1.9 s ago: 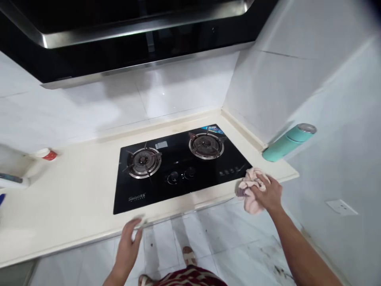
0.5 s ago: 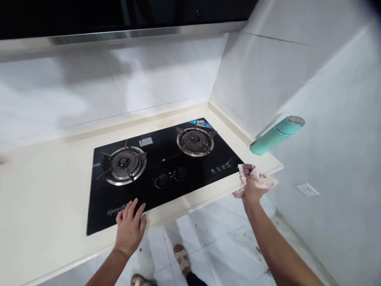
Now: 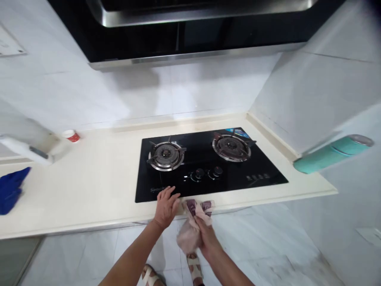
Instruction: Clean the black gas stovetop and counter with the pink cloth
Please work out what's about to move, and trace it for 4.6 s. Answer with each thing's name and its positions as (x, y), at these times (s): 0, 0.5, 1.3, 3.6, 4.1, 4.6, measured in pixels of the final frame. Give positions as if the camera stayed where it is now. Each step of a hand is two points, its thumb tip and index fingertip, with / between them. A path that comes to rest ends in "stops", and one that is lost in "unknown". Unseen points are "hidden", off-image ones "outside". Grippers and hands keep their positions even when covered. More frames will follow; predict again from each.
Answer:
pink cloth: (194, 222) (185, 192) (185, 178) hidden outside outside
left hand: (177, 200)/(180, 195) (172, 208)/(172, 194) (186, 179)/(190, 168) unknown
right hand: (193, 215)/(191, 210) (172, 199)/(175, 190) (219, 186)/(221, 182) unknown

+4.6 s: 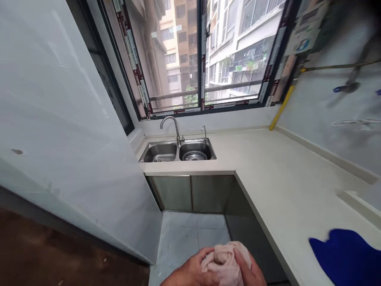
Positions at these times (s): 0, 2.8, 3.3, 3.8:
pink cloth: (226, 264) (161, 138) (165, 138) (165, 137)
metal faucet handle: (182, 140) (186, 147) stops
left hand: outside/(218, 254) (163, 134)/(162, 135) (165, 134)/(163, 134) (166, 130)/(164, 133)
right hand: (234, 249)/(230, 248) (184, 141)/(183, 143) stops

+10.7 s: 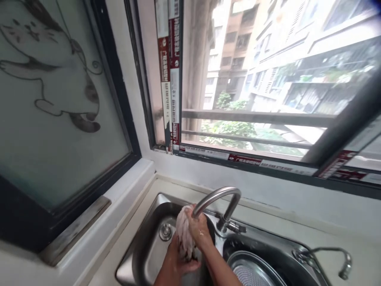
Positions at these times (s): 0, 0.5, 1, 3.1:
pink cloth: (185, 233) (189, 244) (190, 233) (194, 235)

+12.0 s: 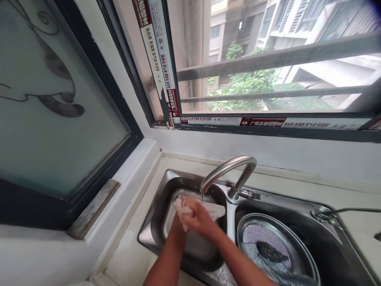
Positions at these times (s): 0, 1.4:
pink cloth: (196, 211) (201, 200)
right hand: (179, 222)/(180, 220) (195, 193)/(192, 182)

